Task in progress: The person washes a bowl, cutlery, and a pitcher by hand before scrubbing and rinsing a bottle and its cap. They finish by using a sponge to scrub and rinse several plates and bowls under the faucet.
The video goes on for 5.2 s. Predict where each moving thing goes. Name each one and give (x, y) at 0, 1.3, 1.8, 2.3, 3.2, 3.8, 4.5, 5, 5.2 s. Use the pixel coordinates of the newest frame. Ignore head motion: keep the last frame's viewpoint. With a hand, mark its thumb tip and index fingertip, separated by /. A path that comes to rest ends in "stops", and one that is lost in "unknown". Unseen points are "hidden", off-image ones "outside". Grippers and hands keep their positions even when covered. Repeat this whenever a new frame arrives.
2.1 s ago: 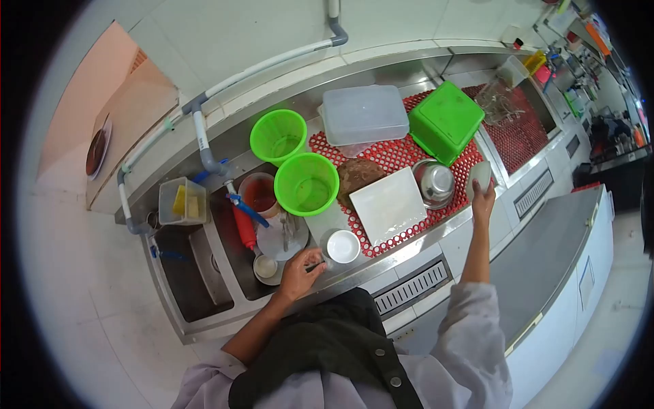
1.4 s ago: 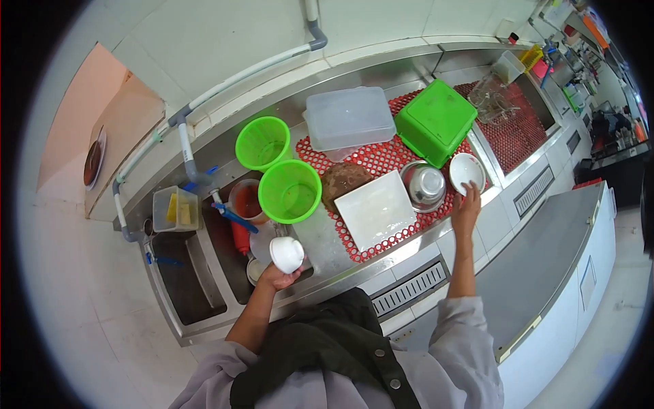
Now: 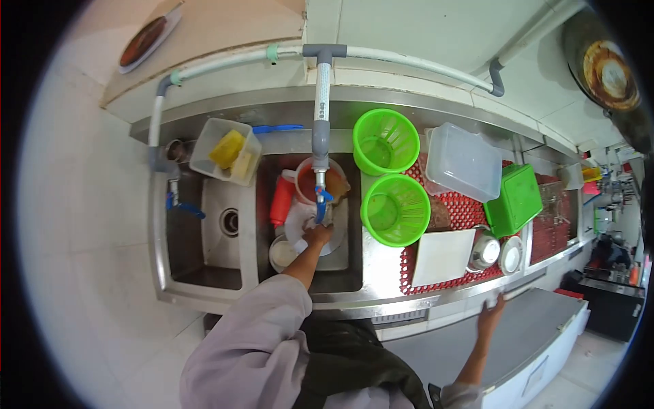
bunch of metal cutlery: (315, 220) (302, 250) (297, 232) (294, 237) (285, 245) (302, 239) (267, 256) stops
left hand: (333, 227)/(317, 224) (309, 263)/(299, 252) (310, 225)/(312, 229) (299, 226)/(307, 236) (296, 237)/(296, 240) (310, 228)/(316, 234) (285, 245)/(285, 236) (276, 250)/(282, 246) (277, 250)/(283, 248)
right hand: (485, 303)/(501, 293) (308, 242)/(308, 235) (326, 223)/(326, 217) (324, 237)/(325, 233) (321, 236)/(320, 239) (313, 266)/(313, 278) (272, 248)/(277, 240) (274, 239)/(276, 238) (280, 236)/(282, 232)

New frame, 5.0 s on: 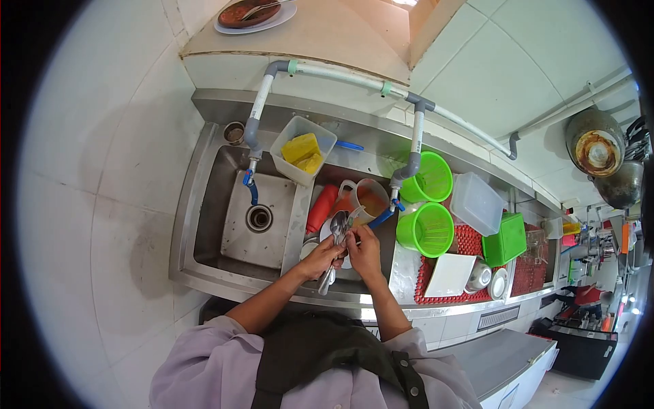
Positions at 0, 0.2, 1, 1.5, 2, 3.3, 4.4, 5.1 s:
bunch of metal cutlery: (335, 245) (335, 248) (330, 253) (340, 257) (430, 288) (505, 274) hidden (510, 280)
round white plate: (333, 237) (333, 237) (333, 237) (333, 237) (333, 237) (333, 237) (357, 247) (449, 280)
left hand: (344, 244)/(348, 242) (344, 245)/(347, 244) (334, 242)/(343, 248) (342, 263)/(345, 264) (415, 301)/(411, 305) (428, 298)/(422, 296) (354, 265)/(363, 258) (390, 296)/(396, 292)
right hand: (349, 234)/(349, 233) (351, 233)/(353, 230) (385, 208)/(382, 213) (342, 248)/(342, 252) (432, 286)/(422, 284) (504, 279)/(504, 275) (386, 300)/(386, 287) (456, 298)/(459, 288)

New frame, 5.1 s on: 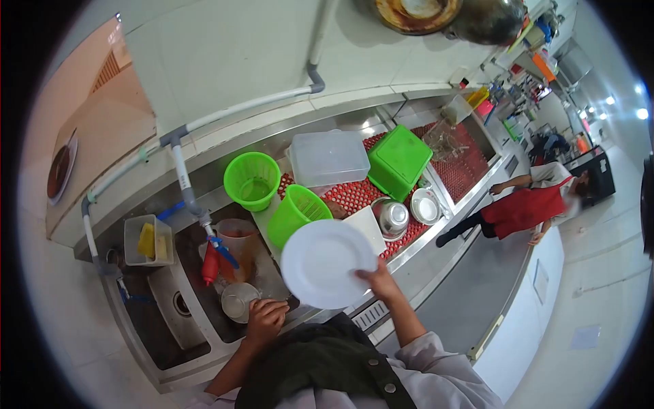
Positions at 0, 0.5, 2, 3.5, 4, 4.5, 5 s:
round white plate: (328, 264) (339, 271) (457, 198) (454, 190) stops
small cream cup: (234, 304) (234, 304) (234, 304) (274, 288) (272, 279) (262, 292) (273, 298)
white bowl with red pattern: (241, 303) (241, 303) (241, 303) (239, 304) (252, 300) (245, 305) (223, 301)
left hand: (284, 314)/(286, 307) (326, 287)/(320, 279) (315, 287)/(315, 279) (251, 297)/(246, 295) (228, 293)/(228, 291) (237, 306)/(235, 304) (210, 310)/(207, 287)
right hand: (356, 273)/(356, 259) (373, 274)/(367, 266) (453, 214)/(461, 211) (271, 291)/(275, 285) (266, 283)/(268, 278) (267, 292)/(254, 283) (283, 301)/(267, 292)

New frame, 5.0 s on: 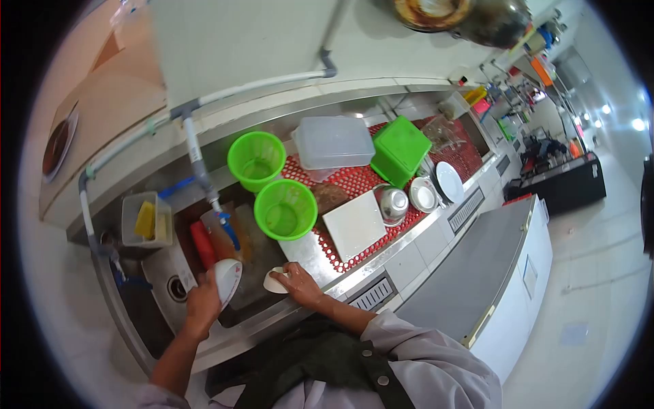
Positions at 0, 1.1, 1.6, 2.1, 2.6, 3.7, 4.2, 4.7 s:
shallow white bowl: (423, 194) (423, 194) (430, 189) (435, 201) (427, 207) stops
small cream cup: (276, 280) (454, 175) stops
white bowl with red pattern: (226, 282) (414, 229) (418, 227) (428, 211) stops
translucent plastic pitcher: (229, 233) (229, 233) (229, 233) (229, 233) (229, 233) (231, 242) (236, 246) (230, 244)
left hand: (212, 292)/(210, 267) (409, 249)/(390, 238) (415, 241)/(399, 232) (425, 217)/(413, 210) (426, 226)/(419, 223) (243, 265)/(239, 254) (246, 270)/(242, 252) (227, 268)/(212, 259)
right hand: (287, 281)/(273, 272) (459, 182)/(458, 181) (441, 194)/(439, 190) (448, 197)/(444, 194) (441, 195)/(440, 191) (340, 283)/(334, 272) (294, 289)/(286, 282) (237, 247)/(234, 239)

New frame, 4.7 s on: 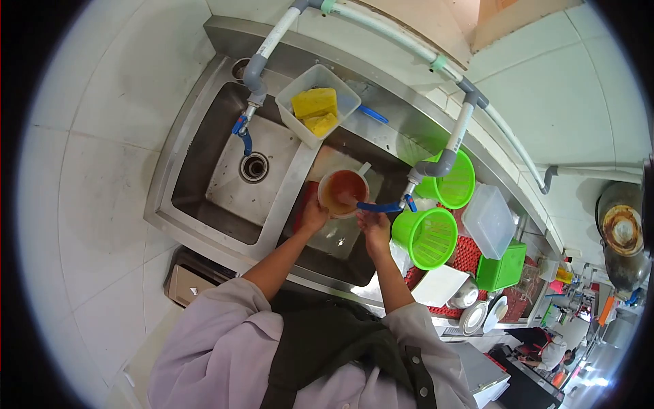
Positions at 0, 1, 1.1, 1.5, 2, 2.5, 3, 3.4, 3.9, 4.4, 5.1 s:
translucent plastic pitcher: (343, 192) (348, 193) (346, 192) (343, 214) (332, 240) (327, 253) (271, 238) (258, 211) (226, 227) (181, 243) (249, 236)
large yellow sponge: (314, 102) (314, 102) (314, 102) (314, 102) (314, 102) (314, 102) (314, 102) (314, 102) (314, 102) (314, 103) (306, 179)
left hand: (324, 208)/(319, 188) (331, 207)/(327, 205) (327, 205)/(327, 203) (321, 202)/(320, 198) (309, 222)/(309, 221) (259, 288)/(259, 283) (193, 255)/(195, 252) (158, 247)/(160, 244) (201, 257)/(204, 244) (163, 247)/(174, 246) (227, 234)/(222, 239)
right hand: (364, 214)/(367, 204) (363, 209)/(372, 199) (365, 209)/(375, 196) (360, 220)/(365, 213) (353, 247)/(352, 240) (336, 268)/(349, 242) (251, 221)/(265, 198) (221, 181)/(233, 167) (212, 199)/(217, 176) (308, 102)/(313, 87) (300, 184)/(307, 161)

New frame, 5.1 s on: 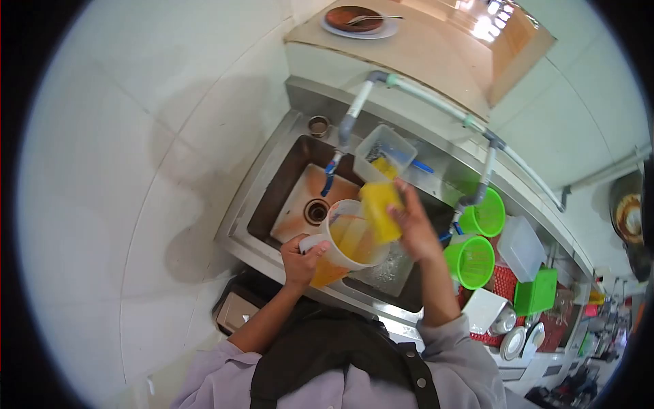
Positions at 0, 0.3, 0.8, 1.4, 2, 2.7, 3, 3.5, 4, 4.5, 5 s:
translucent plastic pitcher: (345, 243) (357, 250) (341, 255) (341, 270) (347, 255) (323, 272) (326, 259) (341, 269) (345, 272) (335, 265) (331, 259)
large yellow sponge: (380, 211) (385, 249) (325, 240) (330, 240) (334, 240) (361, 252) (374, 258) (347, 241) (349, 233) (364, 239) (358, 274)
left hand: (328, 241)/(319, 248) (371, 270)/(353, 268) (356, 272)/(344, 263) (364, 267)/(353, 255) (358, 297)/(364, 295) (340, 281)/(334, 276) (326, 258)/(317, 254) (334, 256)/(329, 255) (322, 248)/(311, 252) (320, 248)/(309, 252) (325, 262)/(312, 261)
right hand: (389, 203)/(390, 191) (399, 235)/(381, 234) (358, 281)/(349, 270) (378, 265)/(364, 254) (332, 271)/(329, 258) (358, 282)/(345, 273) (378, 265)/(367, 253) (359, 257)/(345, 251) (366, 249)/(350, 243) (373, 262)/(361, 248) (364, 285)/(350, 271)

